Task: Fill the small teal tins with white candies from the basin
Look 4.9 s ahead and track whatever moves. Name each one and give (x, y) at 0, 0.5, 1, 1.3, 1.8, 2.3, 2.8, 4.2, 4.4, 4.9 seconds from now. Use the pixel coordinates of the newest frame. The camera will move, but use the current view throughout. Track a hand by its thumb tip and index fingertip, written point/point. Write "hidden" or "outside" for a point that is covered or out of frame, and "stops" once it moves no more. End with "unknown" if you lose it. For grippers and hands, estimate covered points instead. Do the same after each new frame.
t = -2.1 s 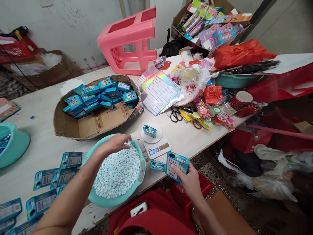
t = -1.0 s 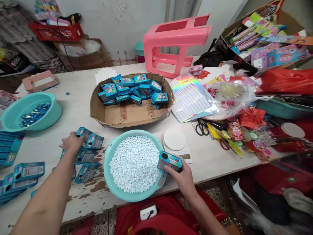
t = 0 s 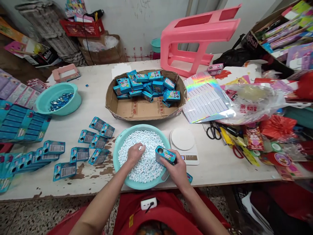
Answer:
small teal tin: (165, 155) (149, 159) (151, 156) (150, 157) (149, 154) (151, 152) (155, 156) (154, 155) (154, 152) (157, 152)
left hand: (146, 147)/(144, 150) (138, 139)/(139, 144) (140, 136)/(141, 143) (139, 136)/(140, 141) (139, 133)/(140, 140) (144, 133)/(146, 139) (134, 133)/(137, 136) (142, 135)/(142, 143) (143, 134)/(144, 141) (148, 131)/(150, 139)
right hand: (163, 158)/(167, 152) (147, 162)/(148, 155) (148, 160)/(149, 152) (147, 159)/(148, 152) (148, 158)/(148, 150) (150, 156)/(150, 148) (153, 159)/(156, 149) (151, 157)/(152, 150) (153, 156)/(154, 149) (156, 154)/(157, 147)

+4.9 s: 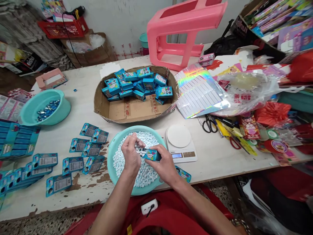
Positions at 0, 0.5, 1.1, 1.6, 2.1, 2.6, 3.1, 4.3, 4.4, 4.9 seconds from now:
small teal tin: (151, 155) (150, 156) (187, 137) (182, 135) stops
small teal tin: (164, 92) (164, 92) (164, 92) (165, 91) (160, 140) (156, 166) (158, 156) (146, 157) (146, 158) (148, 156)
left hand: (137, 135)/(140, 144) (134, 133)/(133, 145) (147, 113)/(147, 111) (164, 96)/(165, 87) (158, 148)/(158, 139) (144, 144)/(141, 138) (135, 145)/(137, 147) (132, 138)/(134, 142) (132, 137)/(134, 145) (131, 137)/(135, 141)
right hand: (149, 159)/(149, 151) (147, 160)/(150, 150) (186, 139)/(191, 133) (191, 136)/(200, 129) (171, 148)/(178, 133) (158, 172)/(160, 160) (156, 159)/(160, 150) (143, 161)/(143, 153) stops

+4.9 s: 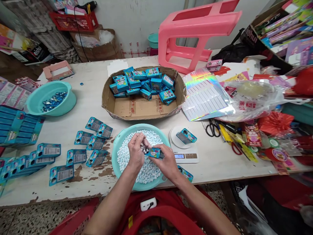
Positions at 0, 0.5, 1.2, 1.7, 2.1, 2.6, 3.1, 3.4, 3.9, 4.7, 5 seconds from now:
small teal tin: (186, 136) (186, 136) (186, 136) (186, 136) (186, 136) (186, 136) (186, 136) (186, 136) (186, 136) (164, 146) (160, 147)
small teal tin: (154, 153) (156, 154) (160, 151) (150, 154) (152, 154) (150, 154) (150, 150) (184, 156) (219, 157) stops
left hand: (142, 133)/(145, 138) (133, 131)/(137, 132) (146, 144)/(145, 148) (138, 137)/(139, 139) (142, 134)/(142, 140) (142, 133)/(143, 140) (141, 131)/(140, 136) (148, 142)/(144, 147) (151, 142)/(150, 142) (157, 144)/(160, 145) (155, 145)/(160, 145)
right hand: (151, 157)/(152, 149) (154, 159)/(156, 150) (158, 155)/(162, 147) (147, 160)/(150, 151) (149, 158)/(153, 150) (149, 158)/(151, 149) (149, 155)/(152, 146) (186, 161)/(192, 152) (223, 158)/(239, 161) (165, 150)/(165, 141) (161, 152)/(162, 143)

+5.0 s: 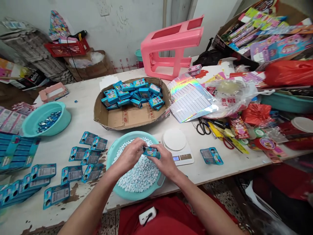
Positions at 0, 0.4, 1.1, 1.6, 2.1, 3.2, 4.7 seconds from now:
small teal tin: (151, 152) (153, 151) (181, 136) stops
small teal tin: (111, 96) (111, 96) (111, 93) (119, 113) (160, 163) (216, 176) (218, 175)
left hand: (142, 150)/(147, 149) (148, 148)/(149, 148) (119, 105)/(114, 94) (120, 115)/(115, 110) (144, 152)/(144, 149) (180, 112)/(178, 121) (171, 126)/(168, 128)
right hand: (149, 156)/(149, 147) (151, 155)/(151, 146) (181, 137)/(186, 133) (174, 144)/(178, 136) (162, 169)/(167, 158) (218, 178)/(220, 175) (218, 177)/(222, 175)

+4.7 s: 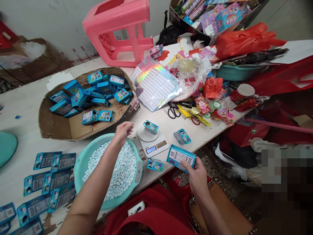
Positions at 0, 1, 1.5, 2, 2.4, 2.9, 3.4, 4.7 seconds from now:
small teal tin: (151, 127) (151, 128) (107, 142) outside outside stops
small teal tin: (181, 159) (184, 164) (165, 161) (127, 166) (134, 167) (134, 170) (114, 174) (109, 181)
left hand: (134, 123)/(133, 125) (148, 126)/(148, 125) (98, 154)/(96, 155) outside (66, 205)/(72, 202) (119, 158)/(119, 154) (86, 166)/(91, 165) (79, 167)/(87, 169)
right hand: (182, 160)/(186, 156) (185, 165)/(189, 161) (169, 161)/(166, 156) (124, 170)/(131, 157) (134, 162)/(138, 156) (134, 167)/(138, 158) (112, 180)/(115, 169) (107, 186)/(105, 176)

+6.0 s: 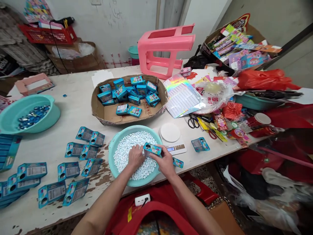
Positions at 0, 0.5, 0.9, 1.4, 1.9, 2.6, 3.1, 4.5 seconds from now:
small teal tin: (153, 150) (149, 154) (147, 154) (148, 153) (146, 153) (147, 151) (174, 133) (176, 129)
small teal tin: (122, 110) (122, 110) (122, 110) (122, 110) (122, 110) (122, 110) (122, 110) (156, 170)
left hand: (145, 153)/(145, 151) (137, 140)/(138, 142) (137, 136)/(137, 140) (140, 135)/(139, 139) (138, 134)/(137, 137) (141, 132)/(139, 135) (134, 124)/(134, 123) (154, 139)/(153, 137)
right hand: (152, 154)/(155, 147) (147, 158)/(149, 151) (145, 158)/(147, 151) (145, 156)/(148, 148) (145, 155)/(147, 147) (146, 153)/(148, 146) (174, 135)/(177, 130) (160, 169)/(156, 155)

